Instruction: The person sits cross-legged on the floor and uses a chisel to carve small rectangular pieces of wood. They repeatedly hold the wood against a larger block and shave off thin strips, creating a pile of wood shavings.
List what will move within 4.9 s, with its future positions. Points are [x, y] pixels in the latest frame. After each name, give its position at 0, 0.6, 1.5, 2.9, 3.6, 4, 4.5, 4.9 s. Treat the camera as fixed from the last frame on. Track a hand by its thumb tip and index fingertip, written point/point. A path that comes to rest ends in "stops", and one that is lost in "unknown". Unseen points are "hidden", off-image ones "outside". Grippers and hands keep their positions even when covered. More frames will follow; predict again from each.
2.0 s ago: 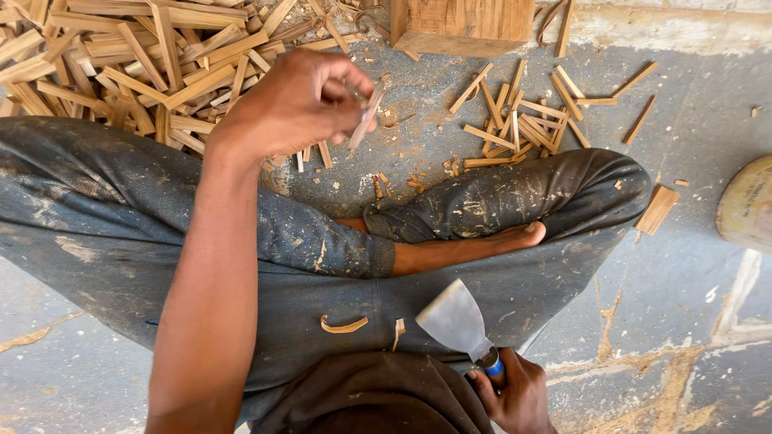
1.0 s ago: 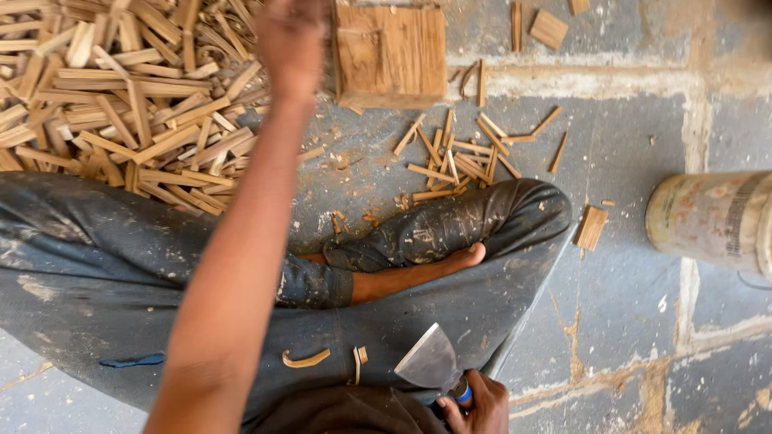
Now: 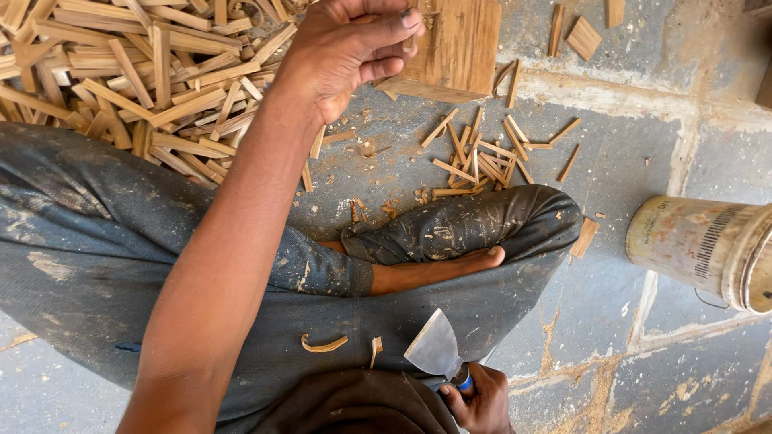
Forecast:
wide chisel with wooden handle and blue collar: [458, 374] [460, 376] [460, 375] [456, 191] [420, 164] [421, 161] [428, 116] [432, 152]
small thin wooden stick: [407, 24] [408, 43] [396, 56] [408, 30] stops
left hand: [412, 24]/[408, 22] [397, 55]/[399, 51] [398, 76]/[401, 51] [396, 69]/[380, 25] [406, 76]/[378, 37] [407, 75]/[380, 36] [404, 75]/[383, 39] [409, 78]/[386, 40]
right hand: [443, 381]/[459, 380] [446, 384]/[465, 391] [447, 385]/[468, 390] [450, 250]/[463, 203] [435, 213]/[433, 175] [436, 209]/[431, 173] [441, 162]/[440, 131] [447, 193]/[441, 159]

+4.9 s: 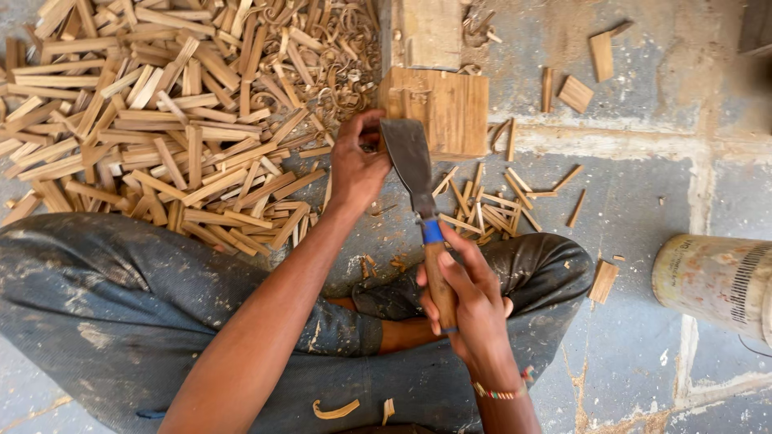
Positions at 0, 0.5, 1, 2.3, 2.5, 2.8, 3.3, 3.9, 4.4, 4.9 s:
wide chisel with wooden handle and blue collar: [428, 217] [430, 231] [423, 188] [538, 283] [542, 280] [534, 277] [532, 271] [519, 269] [526, 273] [543, 266]
left hand: [404, 148]/[382, 118] [403, 151]/[381, 119] [399, 147]/[378, 115] [405, 128]/[404, 123] [408, 132]/[400, 126] [411, 140]/[412, 115] [405, 114]/[408, 101] [401, 102]/[390, 103] [417, 134]/[409, 86] [407, 135]/[411, 103]
right hand: [445, 254]/[438, 222] [449, 268]/[438, 238] [444, 228]/[433, 202] [538, 322]/[546, 298] [538, 319]/[546, 296] [530, 314]/[538, 293] [528, 302]/[535, 290] [516, 300]/[525, 289] [525, 302]/[535, 291] [539, 299]/[548, 279]

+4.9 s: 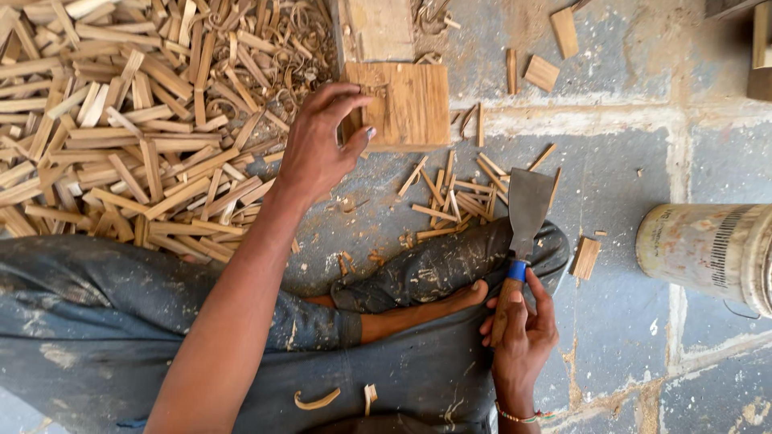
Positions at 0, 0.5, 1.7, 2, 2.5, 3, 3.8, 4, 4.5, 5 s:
wide chisel with wooden handle and blue collar: [520, 257] [515, 259] [437, 246] [383, 237] [372, 234] [373, 231] [355, 181] [381, 235] [373, 227] [368, 210]
left hand: [369, 136]/[368, 103] [363, 151]/[345, 96] [363, 146]/[326, 108] [322, 151]/[338, 162] [355, 164]/[355, 187] [365, 184]/[349, 221] [348, 138]/[340, 178] [369, 192]/[358, 232] [365, 192]/[357, 224] [359, 171]/[352, 195]
right hand: [518, 292]/[527, 270] [516, 294]/[523, 271] [449, 297]/[450, 257] [396, 286]/[399, 245] [384, 281]/[387, 242] [380, 274]/[383, 242] [367, 223]/[367, 198] [389, 274]/[390, 242] [386, 267]/[385, 238] [374, 243]/[376, 218]

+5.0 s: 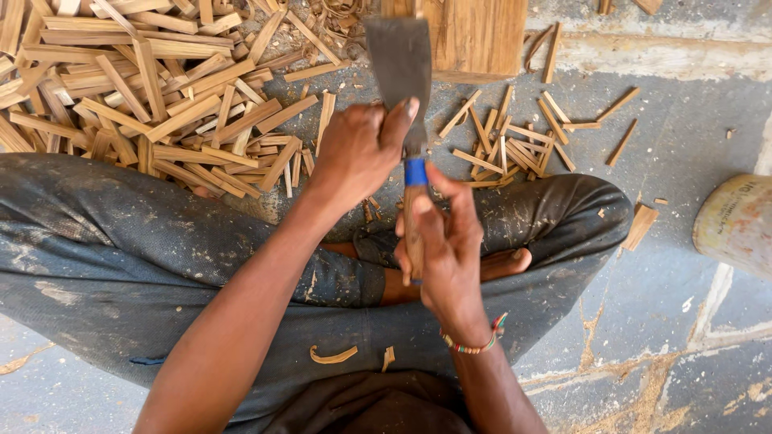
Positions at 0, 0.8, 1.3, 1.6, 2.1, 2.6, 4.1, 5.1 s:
wide chisel with wooden handle and blue collar: [415, 156] [436, 200] [483, 234] [471, 226] [468, 223] [467, 222] [493, 252] [446, 208]
left hand: [409, 106]/[395, 134] [391, 157]/[372, 140] unknown
right hand: [420, 196]/[424, 166] [446, 253]/[448, 213] [487, 280]/[489, 241] [475, 272]/[477, 235] [473, 269]/[475, 230] [473, 267]/[473, 229] [478, 257]/[485, 221] [456, 259]/[456, 218]

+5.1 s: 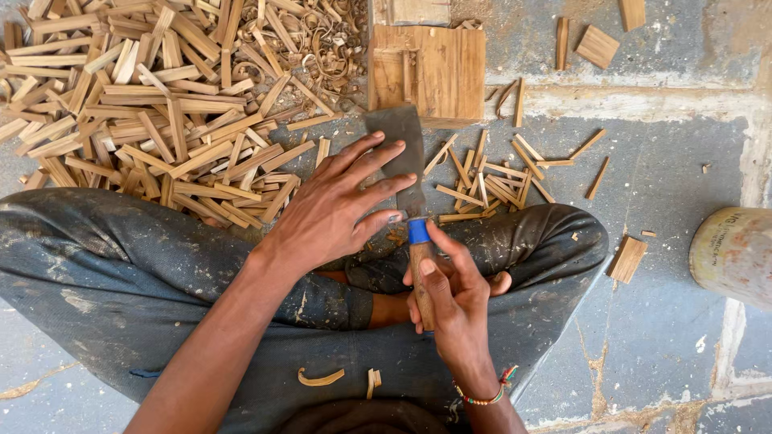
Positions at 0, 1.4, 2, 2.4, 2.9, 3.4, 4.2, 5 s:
wide chisel with wooden handle and blue collar: [416, 216] [407, 199] [409, 172] [412, 186] [410, 155] [412, 184] [507, 254] [398, 184]
left hand: [394, 222]/[412, 181] [385, 201]/[404, 169] [370, 171]/[401, 144] [382, 187]/[402, 156] [375, 147]/[408, 119] [377, 188]/[409, 153] [373, 137]/[389, 122] [366, 183]/[395, 152]
right hand: [426, 263]/[429, 226] [418, 240]/[417, 212] [424, 219]/[422, 188] [423, 231]/[421, 202] [420, 192]/[422, 166] [421, 225]/[420, 201] [508, 303]/[516, 264] [402, 229]/[406, 194]

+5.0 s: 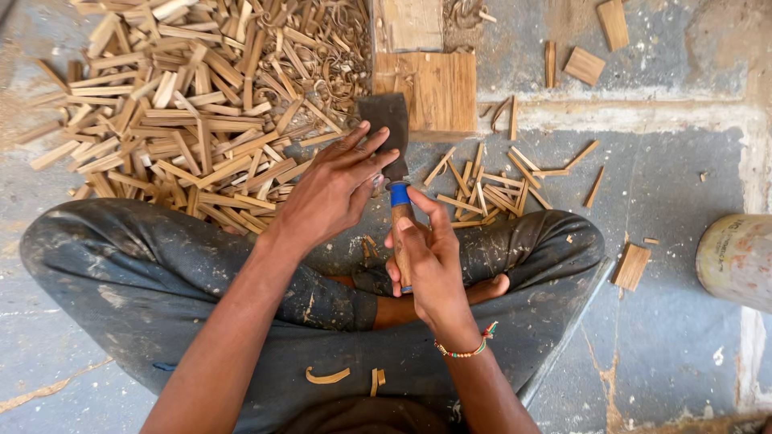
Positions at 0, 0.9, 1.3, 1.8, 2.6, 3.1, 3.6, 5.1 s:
wide chisel with wooden handle and blue collar: [398, 182] [524, 221] [581, 253] [579, 258] [576, 253] [576, 254] [574, 254] [575, 267]
small thin wooden stick: [394, 80] [394, 80] hidden hidden [390, 95] [384, 97] [392, 79] [333, 161]
left hand: [370, 184]/[394, 154] [379, 112]/[379, 98] [365, 90]/[366, 70] [366, 89]/[386, 54] [377, 107]/[381, 83] [373, 100]/[379, 88] [389, 87]/[380, 81] [331, 158]/[342, 139]
right hand: [401, 220]/[405, 192] [520, 268]/[531, 237] [581, 298]/[586, 268] [581, 296]/[581, 270] [580, 291]/[576, 263] [581, 291]/[578, 264] [580, 290]/[577, 265] [573, 309]/[573, 282]

